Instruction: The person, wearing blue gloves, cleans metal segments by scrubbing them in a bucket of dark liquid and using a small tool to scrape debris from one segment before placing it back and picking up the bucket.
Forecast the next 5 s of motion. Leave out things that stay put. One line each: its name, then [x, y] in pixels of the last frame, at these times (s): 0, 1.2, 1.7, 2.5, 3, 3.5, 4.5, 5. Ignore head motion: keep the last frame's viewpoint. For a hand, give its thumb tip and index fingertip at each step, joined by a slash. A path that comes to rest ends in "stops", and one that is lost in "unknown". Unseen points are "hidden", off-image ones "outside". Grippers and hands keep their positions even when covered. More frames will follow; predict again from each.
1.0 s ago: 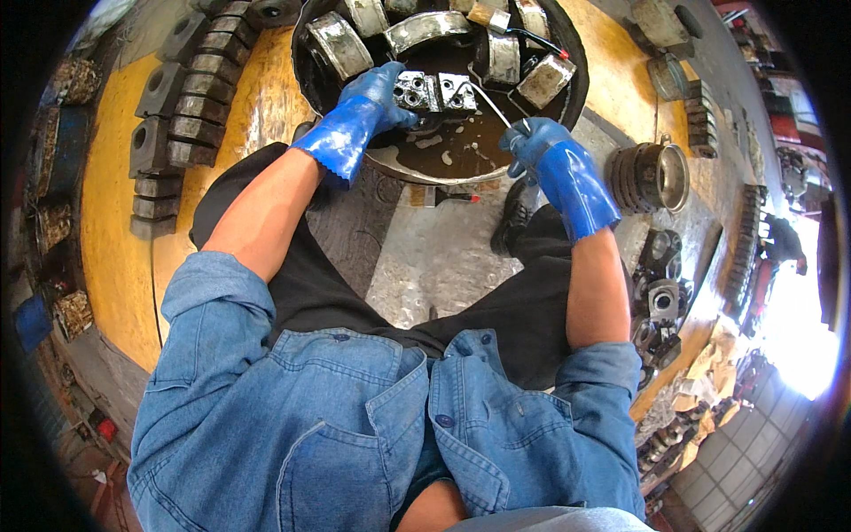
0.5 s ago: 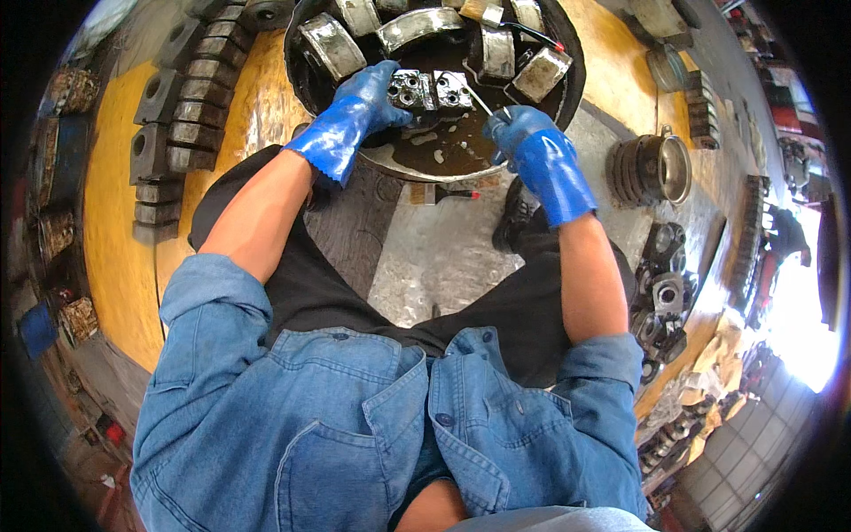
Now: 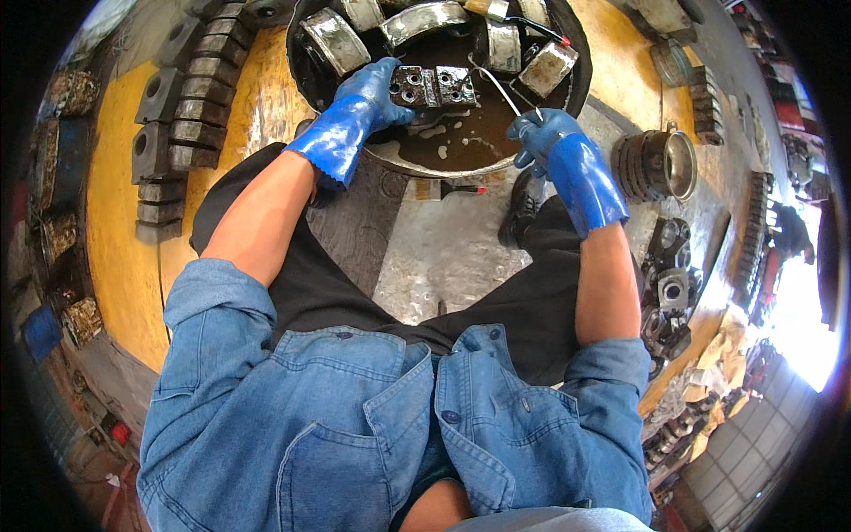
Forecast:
thin bent metal rod tools: [500, 90] [496, 95] [522, 90] [496, 94] [482, 103] [453, 104] [542, 44] [625, 84]
right hand: [517, 124]/[514, 135] [519, 128]/[521, 135] [529, 121]/[531, 133] [513, 127]/[513, 136] [498, 134]/[490, 140] [477, 135]/[476, 145] [562, 91]/[566, 89] [657, 78]/[657, 74]

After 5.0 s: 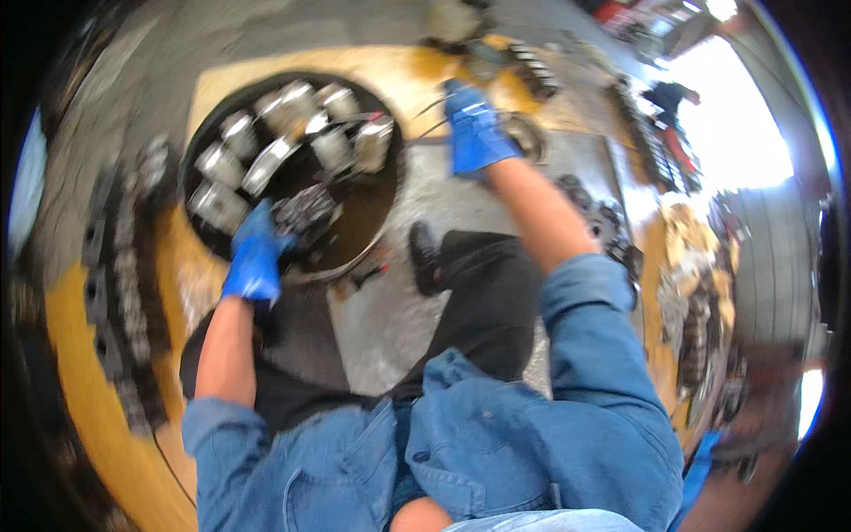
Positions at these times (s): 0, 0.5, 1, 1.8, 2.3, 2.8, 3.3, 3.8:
thin bent metal rod tools: [429, 117] [431, 101] [406, 126] hidden hidden hidden hidden hidden
left hand: [288, 236]/[267, 201] [291, 242]/[266, 206] [291, 235]/[267, 200] [214, 202]/[242, 187] [210, 133]/[216, 135] [110, 403]/[120, 408] outside outside
right hand: [448, 93]/[448, 90] [440, 73]/[441, 69] [407, 131]/[407, 114] [334, 231]/[328, 214] [316, 234]/[300, 227] [339, 222]/[327, 215] [412, 147]/[423, 151] [228, 149]/[242, 147]

